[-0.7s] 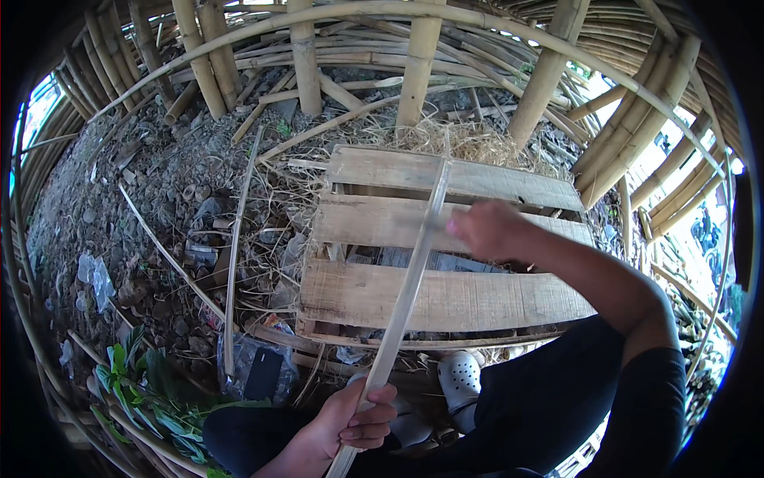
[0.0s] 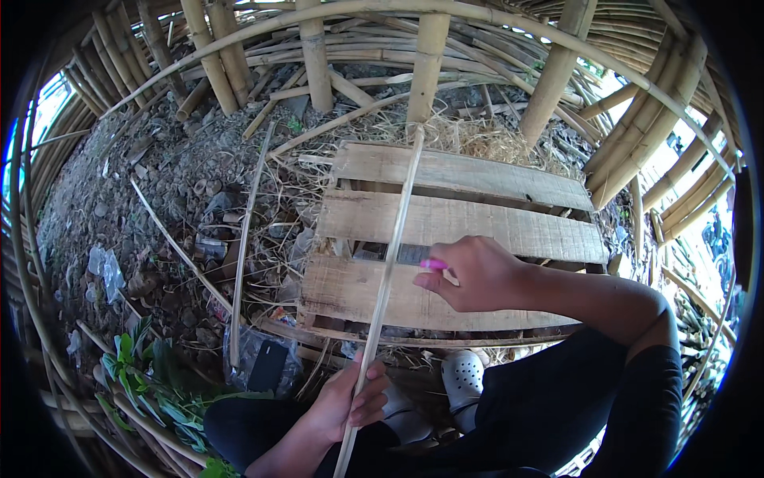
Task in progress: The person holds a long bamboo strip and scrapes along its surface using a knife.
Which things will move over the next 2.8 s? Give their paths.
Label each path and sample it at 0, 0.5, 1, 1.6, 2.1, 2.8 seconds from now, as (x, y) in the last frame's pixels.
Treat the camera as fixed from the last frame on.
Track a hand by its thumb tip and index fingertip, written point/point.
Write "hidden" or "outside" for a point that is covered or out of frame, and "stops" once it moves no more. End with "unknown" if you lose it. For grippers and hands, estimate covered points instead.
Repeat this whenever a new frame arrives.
long bamboo strip: (382, 299) (406, 303) (400, 307) (389, 308) (377, 308) (382, 311)
knife with pink handle: (427, 263) (423, 233) (421, 251) (391, 340) (383, 331) (383, 351)
left hand: (357, 352)/(370, 379) (377, 358)/(403, 381) (374, 354)/(391, 378) (373, 349)/(384, 376) (370, 347)/(376, 370) (370, 351)/(381, 375)
right hand: (420, 281)/(447, 276) (418, 261)/(438, 276) (429, 259)/(441, 266) (398, 321)/(432, 335) (393, 314)/(423, 325) (394, 356)/(408, 337)

